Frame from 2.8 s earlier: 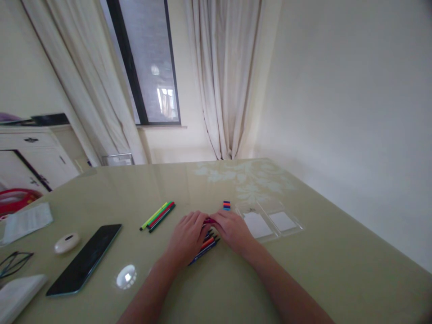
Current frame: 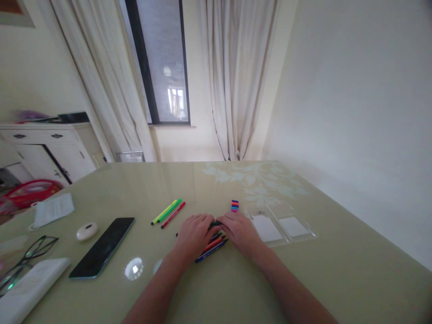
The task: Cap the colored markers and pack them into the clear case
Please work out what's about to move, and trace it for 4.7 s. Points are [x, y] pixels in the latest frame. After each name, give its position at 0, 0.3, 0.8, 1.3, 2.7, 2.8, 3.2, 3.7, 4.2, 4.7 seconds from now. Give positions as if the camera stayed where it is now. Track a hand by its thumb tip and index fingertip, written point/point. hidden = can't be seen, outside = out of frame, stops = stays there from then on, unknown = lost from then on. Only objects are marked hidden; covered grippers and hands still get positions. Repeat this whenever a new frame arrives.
red marker: [173, 215] [173, 215] [173, 215] [173, 215] [180, 207] [180, 207] [195, 209] [215, 220] [193, 209] [191, 223]
dark green marker: [213, 224] [213, 224] [213, 224] [213, 224] [194, 226] stops
red marker cap: hidden hidden hidden hidden hidden hidden hidden hidden [233, 208] [243, 210]
left hand: [219, 226]/[213, 227] [219, 226]/[211, 229] [219, 226]/[211, 230] [220, 226]/[210, 230] [180, 213]/[178, 211] [179, 213]/[178, 211] [193, 211]/[194, 211] [215, 222]/[218, 222] [197, 215]/[194, 207] [177, 209]/[176, 207]
right hand: [221, 224]/[218, 225] [220, 225]/[217, 225] [220, 225]/[218, 225] [220, 225]/[217, 224] [236, 221]/[234, 223] [236, 221]/[234, 223] [226, 219]/[225, 211] [222, 222]/[216, 220] [233, 209]/[229, 208] [244, 211]/[241, 212]

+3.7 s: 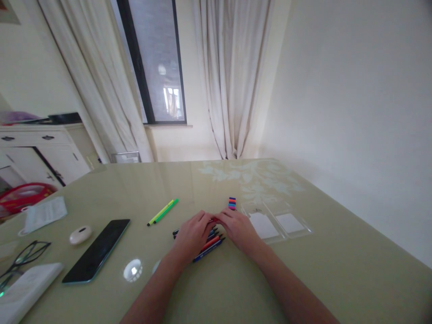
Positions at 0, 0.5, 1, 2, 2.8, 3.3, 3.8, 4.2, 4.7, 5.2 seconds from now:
yellow marker: [161, 212] [161, 212] [161, 212] [161, 212] [161, 212] [161, 212] [167, 211] [205, 214] [209, 219] [180, 224]
bright green marker: [166, 211] [166, 211] [171, 207] [215, 222] [208, 227] [175, 216] [173, 231] [173, 231] [173, 231] [180, 226]
red marker: [211, 220] [190, 209] [188, 223] [188, 223] [188, 223] [188, 223] [188, 223] hidden hidden hidden
yellow marker cap: hidden hidden hidden hidden hidden hidden hidden [211, 209] [215, 209] [220, 210]
bright green marker cap: hidden hidden hidden [216, 216] [212, 219] [232, 204] [225, 214] hidden hidden hidden
red marker cap: hidden [230, 206] [241, 208] hidden hidden hidden hidden hidden hidden hidden
left hand: [213, 221]/[215, 221] [194, 214]/[191, 206] [174, 209]/[173, 207] [211, 221]/[207, 222] [214, 220]/[201, 230] [185, 208]/[178, 215] [170, 212]/[166, 209] [201, 213]/[204, 212] [209, 222]/[212, 220] [201, 213]/[195, 205]
right hand: [219, 220]/[214, 219] [230, 207]/[226, 206] [241, 209]/[238, 210] [216, 220]/[215, 218] [216, 222]/[211, 219] [232, 206]/[229, 201] [226, 216]/[223, 216] [217, 218]/[214, 207] [219, 220]/[212, 215] [224, 212]/[221, 210]

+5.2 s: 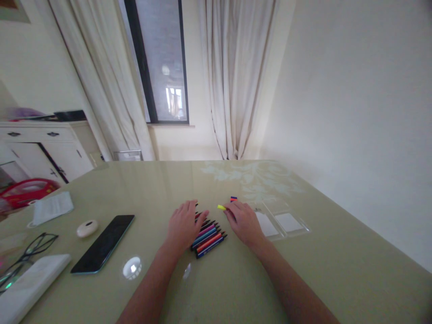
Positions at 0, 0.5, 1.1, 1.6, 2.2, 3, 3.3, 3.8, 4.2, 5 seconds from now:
yellow marker: [184, 220] [162, 224] [168, 221] [168, 221] [168, 219] [168, 217] [166, 210] [170, 204] [173, 203] [175, 201]
bright green marker: [188, 219] [191, 217] [178, 224] [168, 232] [184, 216] [177, 215] hidden hidden hidden hidden
light blue marker: [206, 235] [206, 235] hidden hidden [195, 237] hidden hidden hidden hidden hidden
orange marker: [209, 241] [209, 241] [214, 235] [206, 236] [198, 242] hidden hidden hidden hidden hidden
dark blue marker: [211, 247] [211, 247] hidden hidden [199, 246] hidden hidden hidden hidden hidden
yellow marker cap: [221, 208] [233, 217] [227, 218] stops
dark blue marker cap: [234, 197] [234, 197] [234, 197] [234, 197] [234, 197] [234, 197] [234, 197] [234, 197] [230, 196] [221, 194]
orange marker cap: [234, 200] [234, 200] [234, 200] [234, 200] [234, 200] [234, 200] [234, 200] [235, 199] [229, 198] [218, 197]
left hand: [204, 211]/[197, 203] [197, 211]/[188, 203] [220, 233]/[202, 211] [212, 235]/[192, 214] [192, 215]/[172, 209] [204, 223]/[183, 208] [200, 218]/[183, 202] [198, 215]/[187, 201] [195, 211]/[189, 201] [199, 213]/[190, 201]
right hand: [226, 211]/[222, 209] [234, 217]/[233, 221] [235, 221]/[234, 224] [235, 221]/[235, 225] [235, 221]/[234, 224] [236, 217]/[236, 221] [237, 216]/[236, 218] [217, 215]/[221, 199] [215, 207]/[228, 193] [224, 199]/[221, 191]

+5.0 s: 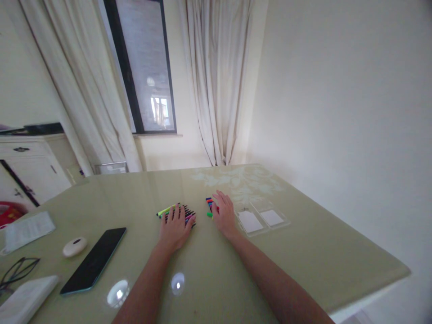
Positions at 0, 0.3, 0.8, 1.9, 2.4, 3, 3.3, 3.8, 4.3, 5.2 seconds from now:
orange marker: hidden hidden hidden [182, 229] [182, 229] [182, 229] [182, 229] [182, 229] [190, 225] [202, 219]
dark blue marker: hidden hidden hidden [207, 225] [206, 225] [210, 228] [211, 229] [218, 246] [214, 249] [214, 249]
dark blue marker cap: [212, 199] [209, 198] [209, 198] [230, 207] [225, 214] [220, 222] [220, 224] [227, 242] stops
orange marker cap: [209, 201] [210, 201] [210, 201] [210, 201] [210, 201] [210, 201] [210, 201] [210, 201] [210, 201] [222, 211]
left hand: [192, 218]/[182, 208] [192, 216]/[182, 206] [190, 215]/[185, 222] [212, 225]/[210, 224] [213, 224]/[210, 223] [218, 227]/[214, 229] [219, 229]/[215, 232] [221, 248]/[223, 247] [189, 224]/[189, 221] [206, 217]/[206, 218]
right hand: [214, 203]/[212, 195] [234, 213]/[234, 210] [218, 201]/[220, 199] [228, 208]/[227, 208] [224, 216]/[221, 214] [220, 224]/[217, 222] [219, 226]/[217, 224] [224, 219]/[220, 220] [214, 206]/[214, 208] [218, 210]/[215, 211]

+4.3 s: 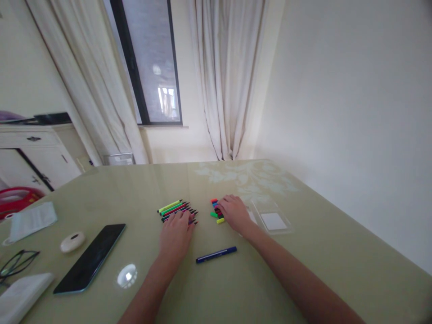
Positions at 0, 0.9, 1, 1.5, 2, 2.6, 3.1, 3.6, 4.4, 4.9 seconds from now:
light blue marker: [176, 229] [176, 229] [176, 229] [176, 229] [176, 229] [176, 229] [182, 226] [187, 223] [204, 218] [210, 222]
orange marker: [188, 229] [203, 222] [205, 221] [212, 222] [214, 225] [212, 234] [215, 249] stops
orange marker cap: [215, 201] [227, 213] [230, 216] [230, 216] [228, 222] [221, 231] [225, 248] stops
light blue marker cap: [216, 205] [216, 205] [216, 205] [216, 205] [216, 205] [216, 205] [216, 205] [218, 208] [221, 214] [220, 219]
left hand: [191, 223]/[191, 221] [209, 218]/[210, 219] [210, 219]/[212, 218] [214, 222]/[216, 221] [218, 228]/[219, 226] [216, 235]/[216, 236] [194, 221]/[196, 224] [185, 221]/[186, 223] [205, 220]/[207, 218] [209, 222]/[212, 220]
right hand: [219, 206]/[219, 207] [223, 212]/[220, 212] [229, 215]/[224, 212] [227, 218]/[224, 214] [226, 224]/[223, 222] [225, 224]/[223, 219] [221, 206]/[219, 207] [214, 202]/[212, 205] [220, 215]/[218, 212] [218, 220]/[216, 218]

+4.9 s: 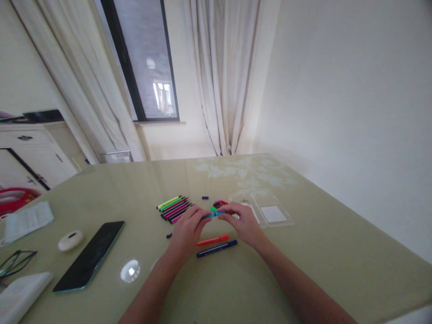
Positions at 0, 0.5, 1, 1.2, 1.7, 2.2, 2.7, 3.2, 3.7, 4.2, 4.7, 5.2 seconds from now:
yellow marker: [169, 202] [169, 202] [169, 202] [169, 202] [169, 203] [199, 201] [205, 204] [210, 209] [211, 210] [215, 233] [210, 235] [210, 235]
light blue marker: [210, 216] [210, 232] [215, 240] stops
yellow marker cap: [221, 216] [221, 216] [221, 216] [219, 217] [221, 219] [226, 203] [227, 202] [226, 206] [225, 208] [228, 232] hidden hidden
light blue marker cap: [220, 213] [220, 230] [230, 236] [230, 236] [230, 236] [230, 236] [230, 236] [230, 236] [230, 236] [230, 236] hidden hidden
left hand: [208, 216]/[212, 214] [210, 232]/[211, 233] [200, 213]/[202, 218] [163, 205]/[166, 200] [161, 207]/[163, 204] [191, 203]/[193, 200] [198, 207]/[199, 203] [203, 212]/[203, 207] [204, 212]/[204, 209] [213, 233]/[215, 234] [163, 207]/[161, 208] [165, 203]/[167, 202]
right hand: [218, 214]/[216, 212] [222, 210]/[219, 209] [225, 214]/[220, 213] [222, 217]/[219, 216] [222, 219]/[220, 218] [225, 204]/[223, 203] [225, 204]/[224, 202] [226, 205]/[223, 203] [225, 206]/[223, 207] [219, 213]/[214, 211] [215, 219]/[215, 223] [215, 221]/[213, 220]

